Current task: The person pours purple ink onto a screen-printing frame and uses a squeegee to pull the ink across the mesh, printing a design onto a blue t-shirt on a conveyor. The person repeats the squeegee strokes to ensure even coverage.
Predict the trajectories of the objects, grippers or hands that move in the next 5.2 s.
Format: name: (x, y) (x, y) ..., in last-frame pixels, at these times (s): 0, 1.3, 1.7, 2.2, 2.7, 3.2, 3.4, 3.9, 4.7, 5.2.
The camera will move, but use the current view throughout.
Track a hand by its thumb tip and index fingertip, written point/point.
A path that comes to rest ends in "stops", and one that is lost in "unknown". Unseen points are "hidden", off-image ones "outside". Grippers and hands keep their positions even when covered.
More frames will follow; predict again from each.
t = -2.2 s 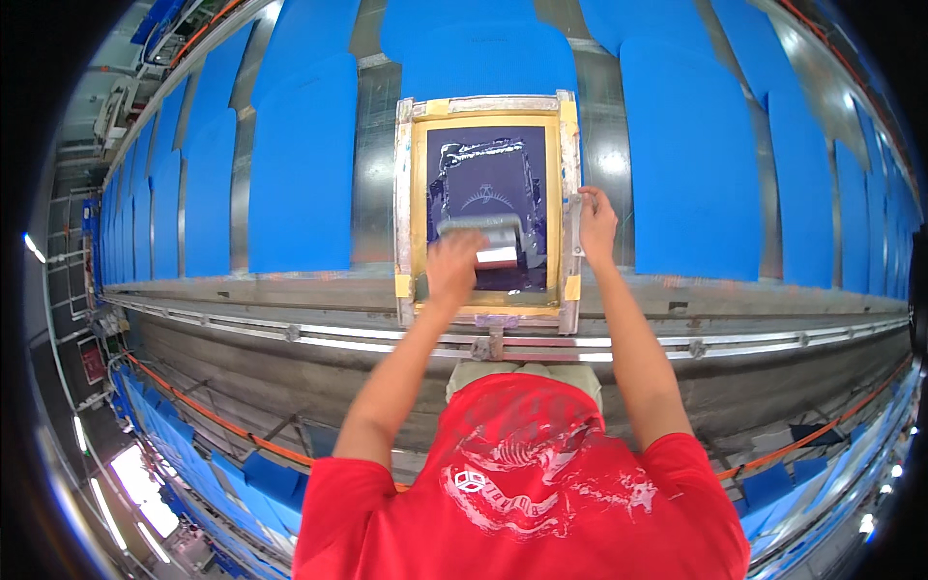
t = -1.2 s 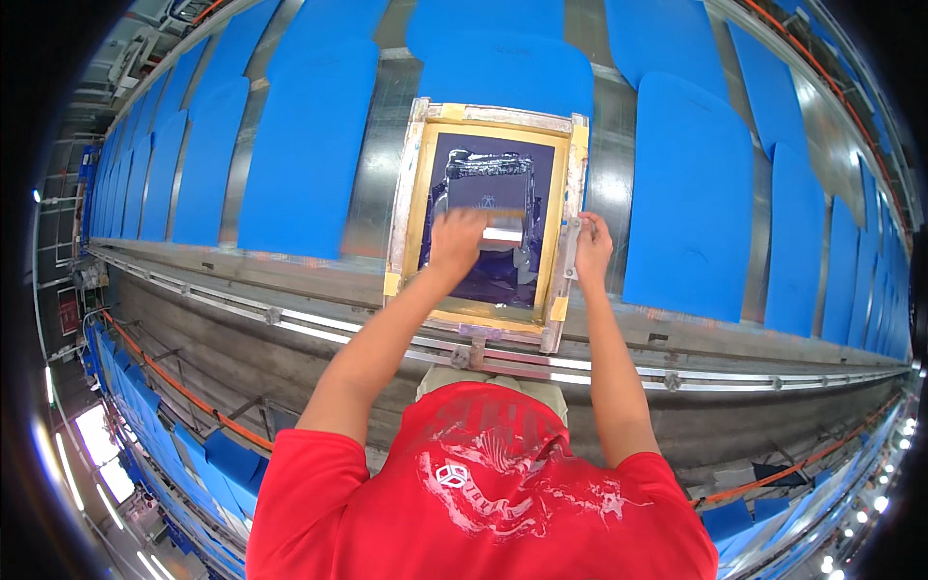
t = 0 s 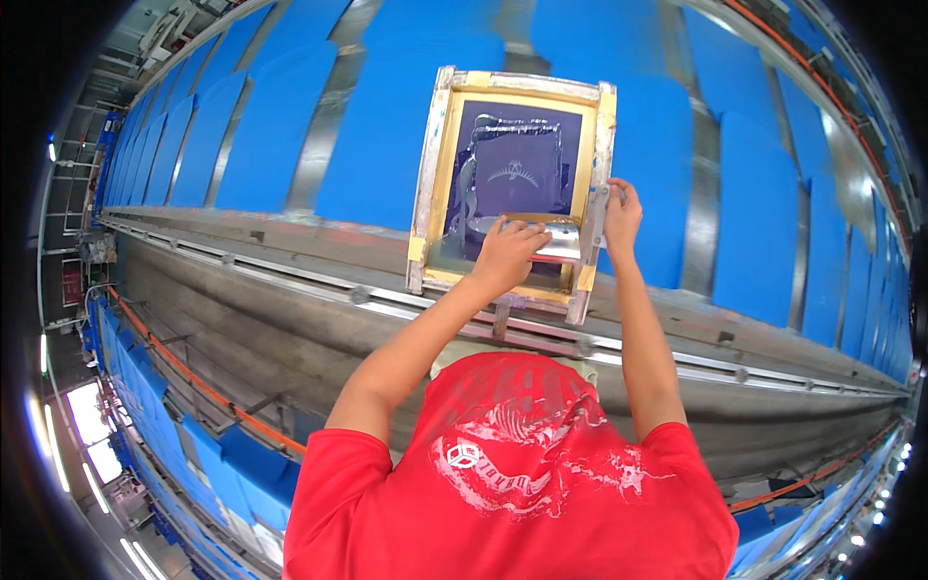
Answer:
wooden screen-printing frame: (515, 186) (432, 186) (432, 184) (430, 185) (428, 180) (301, 169) (283, 172) stops
metal squeegee with rubber blade: (541, 239) (426, 199) (435, 146) (435, 138) (420, 225) (291, 210) (270, 214) (278, 187) (285, 135) (273, 176)
left hand: (521, 256)/(541, 239) (413, 198)/(425, 189) (421, 159)/(435, 149) (420, 150)/(434, 140) (406, 233)/(419, 221) (285, 227)/(290, 207) (265, 228)/(271, 210) (268, 193)/(278, 183) (270, 144)/(282, 133) (261, 175)/(270, 163)
right hand: (613, 189)/(608, 187) (520, 186)/(520, 184) (517, 186)/(517, 184) (516, 183)/(517, 181) (519, 168)/(520, 165) (356, 156)/(360, 153) (332, 162)/(336, 160) (338, 165)/(342, 164) (328, 164)/(331, 162) (329, 161)/(334, 158)

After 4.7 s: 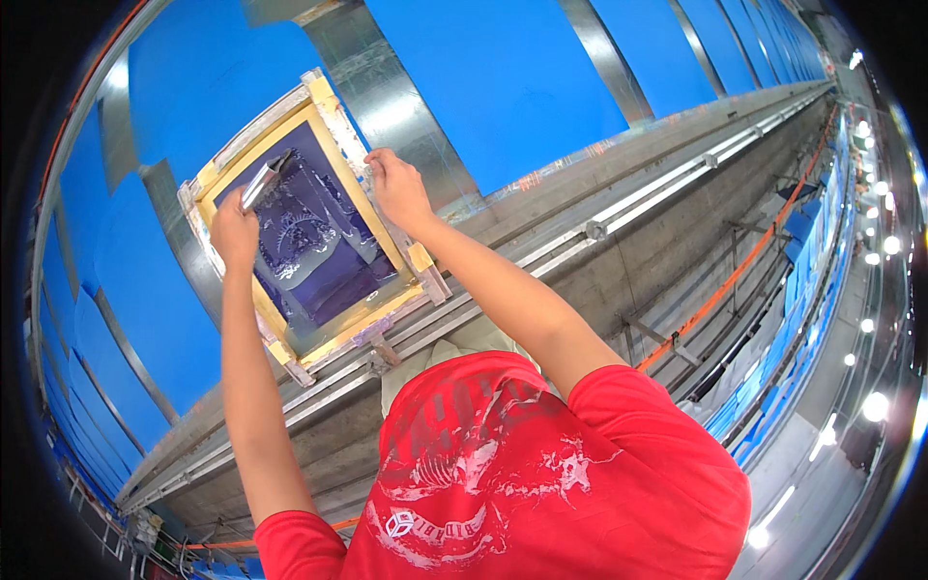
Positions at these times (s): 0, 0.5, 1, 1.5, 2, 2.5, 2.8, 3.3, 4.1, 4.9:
wooden screen-printing frame: (309, 231) (320, 226) (307, 238) (237, 287) (203, 323) (206, 319) (204, 317) (206, 324) (208, 315) (148, 385)
metal squeegee with rubber blade: (255, 190) (280, 247) (313, 253) (280, 325) (242, 376) (187, 307) (203, 322) (186, 294) (214, 327) (176, 411)
left hand: (244, 217)/(248, 191) (263, 262)/(265, 237) (297, 267)/(306, 248) (278, 345)/(271, 325) (250, 395)/(241, 376) (184, 325)/(186, 305) (200, 334)/(200, 317) (182, 311)/(184, 290) (206, 338)/(210, 321) (185, 421)/(174, 409)
right hand: (375, 163)/(373, 158) (370, 160)/(366, 155) (377, 155)/(373, 151) (279, 203)/(279, 197) (242, 259)/(243, 253) (246, 257)/(247, 252) (246, 257)/(246, 252) (246, 259)/(246, 253) (248, 253)/(249, 247) (162, 350)/(162, 344)

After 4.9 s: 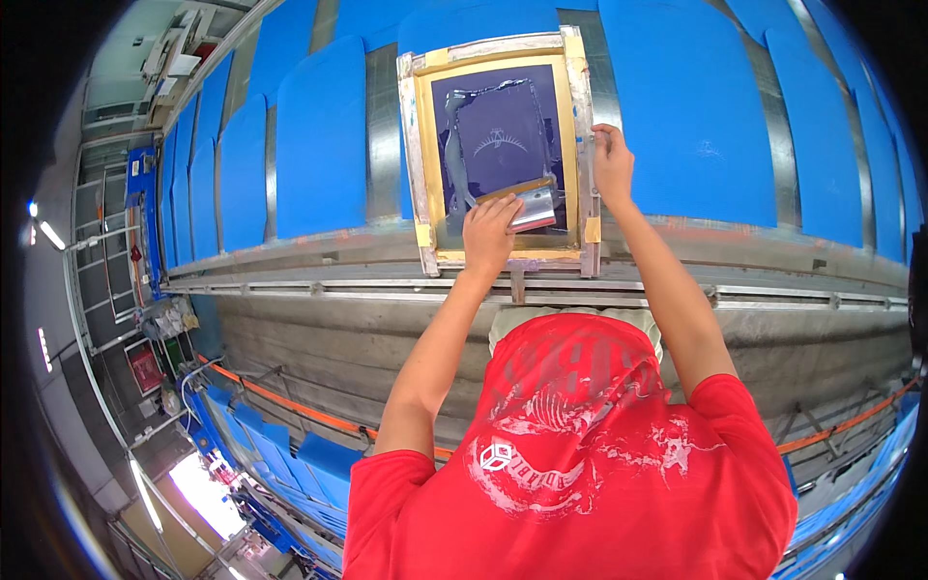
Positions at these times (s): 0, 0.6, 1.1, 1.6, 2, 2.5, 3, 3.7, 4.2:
wooden screen-printing frame: (499, 151) (495, 159) (495, 155) (497, 162) (494, 156) (496, 158) (492, 157) (344, 178) (351, 186)
metal squeegee with rubber blade: (516, 207) (490, 198) (494, 188) (492, 126) (483, 142) (493, 155) (487, 210) (353, 231) (350, 241)
left hand: (512, 227)/(521, 201) (473, 202)/(490, 182) (478, 189)/(495, 181) (476, 130)/(487, 119) (471, 147)/(486, 133) (477, 155)/(492, 149) (483, 210)/(491, 202) (348, 249)/(353, 230) (338, 265)/(345, 243)
right hand: (601, 135)/(599, 131) (590, 139)/(589, 136) (589, 139)/(588, 137) (587, 141)/(586, 138) (586, 137)/(585, 135) (587, 138)/(585, 136) (585, 132)/(583, 130) (410, 151)/(413, 148) (409, 161)/(412, 157)

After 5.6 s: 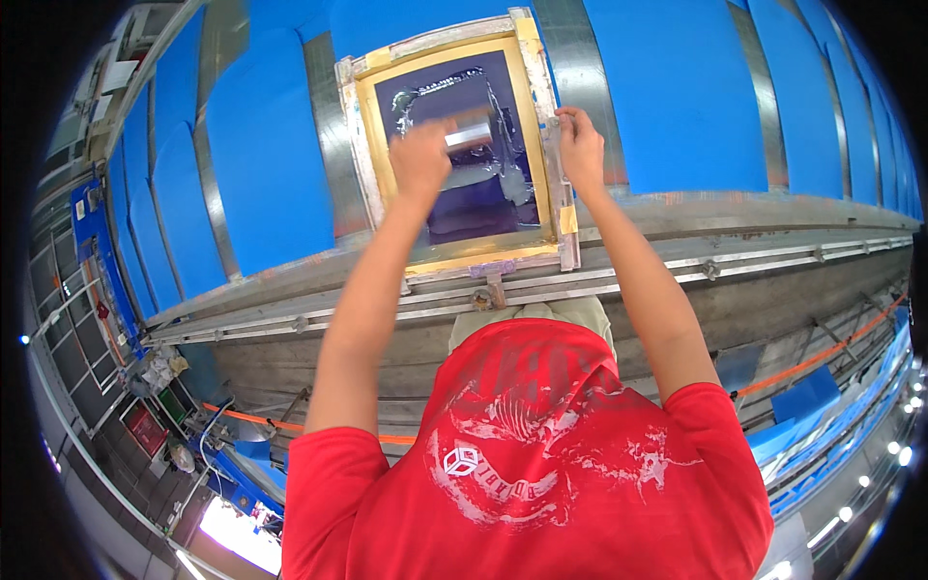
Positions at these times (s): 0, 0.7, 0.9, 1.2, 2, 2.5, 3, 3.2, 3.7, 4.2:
wooden screen-printing frame: (457, 146) (457, 147) (459, 148) (414, 150) (294, 203) (296, 204) (306, 199) (303, 202) stops
metal squeegee with rubber blade: (454, 135) (457, 149) (472, 202) (438, 219) (304, 270) (274, 166) (285, 192) (279, 161) (279, 163) (299, 235)
left hand: (436, 143)/(451, 128) (443, 160)/(457, 145) (462, 207)/(474, 194) (429, 230)/(433, 214) (305, 289)/(304, 269) (268, 182)/(277, 168) (274, 197)/(283, 186) (270, 173)/(279, 161) (267, 176)/(276, 165) (288, 238)/(297, 227)
right hand: (564, 117)/(561, 114) (564, 115)/(559, 111) (566, 108)/(562, 103) (520, 96)/(518, 92) (355, 164)/(356, 159) (355, 164)/(357, 160) (366, 159)/(369, 155) (365, 162)/(366, 160) (357, 158)/(358, 158) (356, 160)/(357, 158)

